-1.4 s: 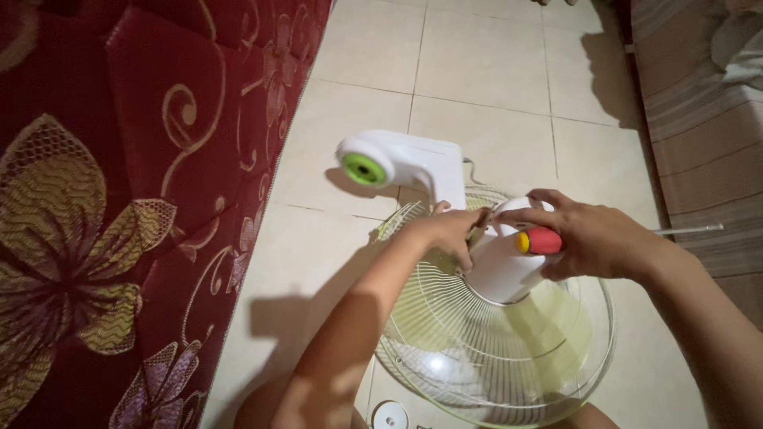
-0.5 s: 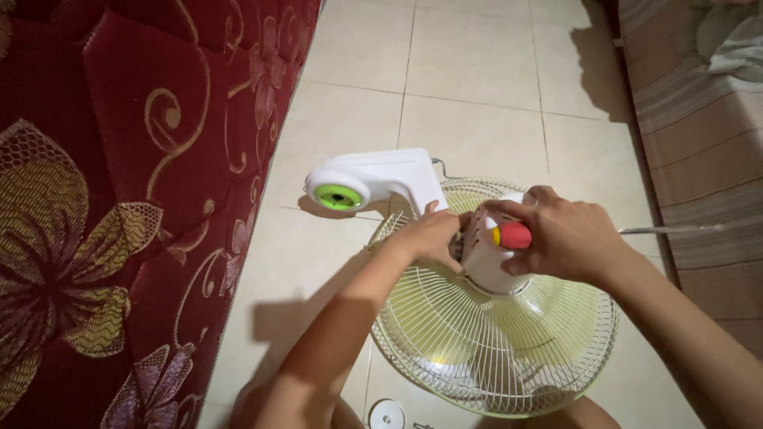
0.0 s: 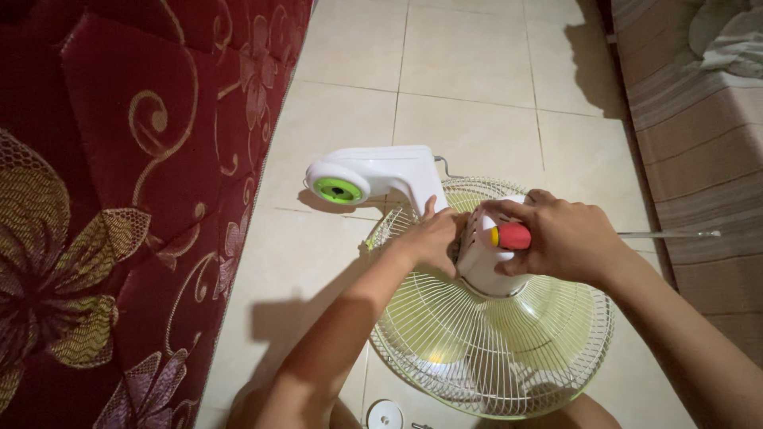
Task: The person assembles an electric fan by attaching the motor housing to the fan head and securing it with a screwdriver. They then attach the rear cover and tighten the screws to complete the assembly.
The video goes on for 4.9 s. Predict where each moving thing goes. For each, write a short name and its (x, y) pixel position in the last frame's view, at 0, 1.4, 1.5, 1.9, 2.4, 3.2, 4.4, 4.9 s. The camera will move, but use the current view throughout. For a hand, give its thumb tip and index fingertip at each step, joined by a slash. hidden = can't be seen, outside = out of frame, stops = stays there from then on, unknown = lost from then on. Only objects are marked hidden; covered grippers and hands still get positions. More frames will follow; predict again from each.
white and green electric fan: (484, 281) (484, 287) (484, 289) (483, 289) (480, 292) (482, 293) (494, 297) (505, 299)
red-handled screwdriver: (522, 236) (520, 248) (518, 253) (520, 263) (515, 276) (523, 290) (644, 241) (597, 298)
left hand: (454, 280)/(471, 229) (453, 279)/(473, 237) (453, 282)/(476, 236) (459, 270)/(483, 232) (447, 285)/(469, 232) (452, 270)/(481, 221) (523, 311)/(542, 234) (539, 318)/(531, 242)
right hand: (503, 277)/(484, 205) (493, 282)/(486, 211) (494, 281)/(489, 215) (493, 286)/(493, 218) (480, 289)/(491, 225) (478, 297)/(501, 230) (605, 233)/(628, 225) (570, 291)/(589, 280)

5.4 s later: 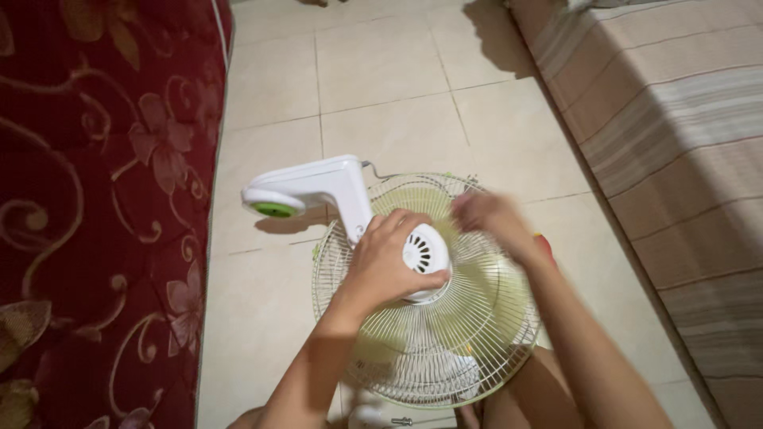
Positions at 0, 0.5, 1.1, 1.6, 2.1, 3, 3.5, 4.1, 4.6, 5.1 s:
left hand: (445, 278)/(431, 222) (405, 317)/(446, 244) (412, 322)/(435, 250) (419, 311)/(430, 244) (434, 279)/(434, 234) (458, 284)/(388, 175) (461, 277)/(371, 175) (393, 285)/(378, 214) (396, 276)/(399, 210) (413, 281)/(406, 210)
right hand: (464, 223)/(457, 221) (440, 255)/(436, 243) (441, 256)/(429, 246) (429, 262)/(432, 251) (431, 270)/(425, 264) (434, 155)/(437, 189) (441, 149)/(448, 184) (430, 170)/(442, 204) (428, 174)/(445, 210) (409, 169)/(434, 210)

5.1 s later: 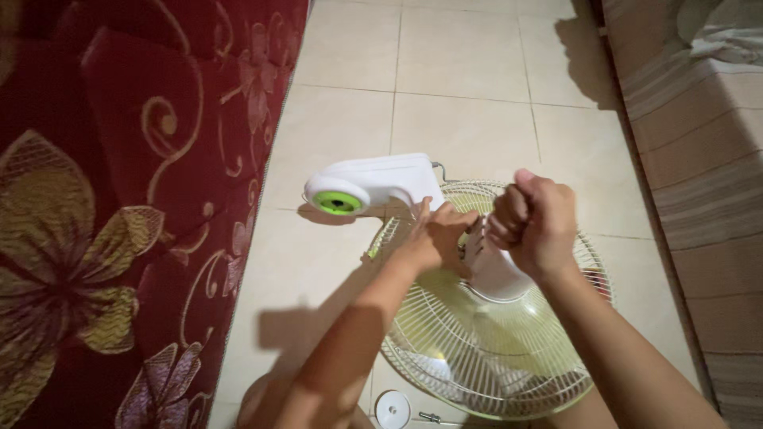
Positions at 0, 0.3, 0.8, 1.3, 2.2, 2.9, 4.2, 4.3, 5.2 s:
white and green electric fan: (489, 287) (492, 287) (495, 289) (493, 288) (498, 284) (502, 252) (510, 261) stops
left hand: (469, 282)/(479, 211) (475, 286)/(480, 229) (478, 288)/(483, 227) (460, 266)/(471, 245) (465, 254)/(463, 233) (523, 303)/(488, 268) (502, 281)/(518, 204) (494, 284)/(512, 200) (489, 272)/(520, 207)
right hand: (536, 173)/(547, 220) (503, 180)/(519, 220) (484, 217)/(496, 230) (491, 265)/(490, 233) (490, 260)/(488, 209) (539, 275)/(572, 230) (531, 292)/(555, 237) (531, 290)/(553, 237) (530, 291)/(539, 249)

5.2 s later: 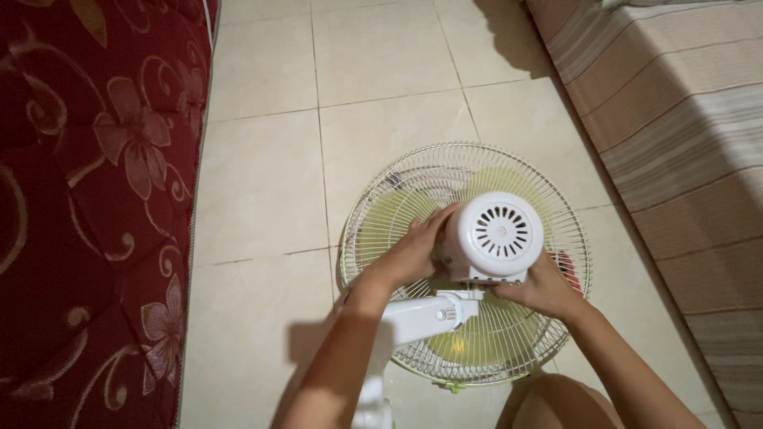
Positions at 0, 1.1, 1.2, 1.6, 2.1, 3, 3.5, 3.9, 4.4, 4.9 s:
white and green electric fan: (467, 262) (467, 261) (468, 261) (469, 261) (460, 271) (465, 282) (467, 285) (459, 278) (459, 287) (461, 290)
left hand: (448, 279)/(462, 204) (447, 206)/(452, 222) (462, 201)/(458, 234) (473, 211)/(463, 213) (467, 198)/(458, 215) (496, 217)/(443, 184) (515, 219)/(482, 210) (484, 202)/(432, 189) (477, 280)/(457, 191) (477, 291)/(484, 200)
right hand: (493, 289)/(494, 242) (490, 285)/(493, 241) (492, 286)/(496, 243) (497, 280)/(509, 226) (489, 291)/(498, 241) (480, 307)/(495, 230) (470, 301)/(493, 233) (442, 290)/(492, 234) (479, 286)/(479, 245) (479, 291)/(484, 257)

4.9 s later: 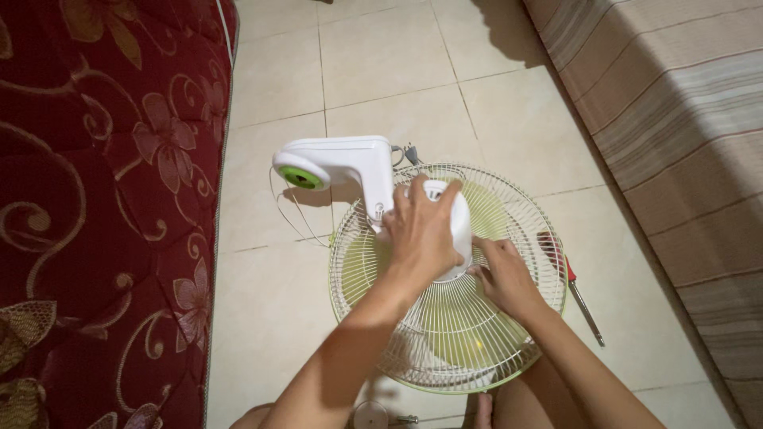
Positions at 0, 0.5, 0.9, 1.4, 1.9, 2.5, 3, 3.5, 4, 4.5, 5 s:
left hand: (456, 266)/(458, 184) (460, 273)/(474, 196) (442, 266)/(473, 219) (453, 267)/(469, 219) (448, 268)/(466, 219) (459, 269)/(476, 211) (443, 272)/(471, 222) (455, 216)/(441, 204) (448, 228)/(432, 206) (445, 226)/(436, 200) (480, 232)/(457, 222)
right hand: (468, 271)/(471, 239) (466, 278)/(478, 248) (467, 281)/(472, 256) (471, 294)/(466, 260) (449, 291)/(463, 259) (458, 290)/(471, 260) (461, 291)/(480, 255) (517, 263)/(524, 256) (508, 272)/(544, 270) (508, 267)/(543, 247) (466, 252)/(498, 208)

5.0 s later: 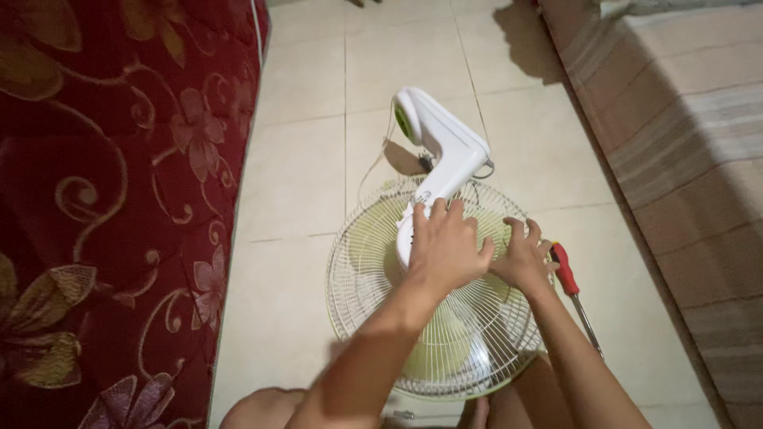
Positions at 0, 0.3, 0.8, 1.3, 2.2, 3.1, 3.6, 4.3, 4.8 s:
white and green electric fan: (441, 274) (438, 273) (436, 273) (434, 273) (423, 271) (423, 272) (423, 270) (424, 268) (432, 274)
red-handled screwdriver: (570, 286) (570, 286) (570, 286) (569, 272) (525, 253) (520, 252) (538, 263) (532, 254) (575, 269)
left hand: (488, 239)/(467, 229) (480, 241)/(465, 225) (479, 257)/(466, 237) (476, 242)/(467, 224) (470, 234)/(463, 215) (473, 228)/(465, 207) (494, 239)/(485, 213) (494, 239)/(489, 219) (454, 231)/(455, 212)
right hand: (474, 260)/(508, 219) (472, 279)/(488, 244) (457, 283)/(472, 259) (563, 271)/(576, 260) (504, 262)/(509, 248) (499, 256)/(507, 251) (510, 262)/(518, 256) (513, 258)/(523, 249) (566, 265)/(581, 257)

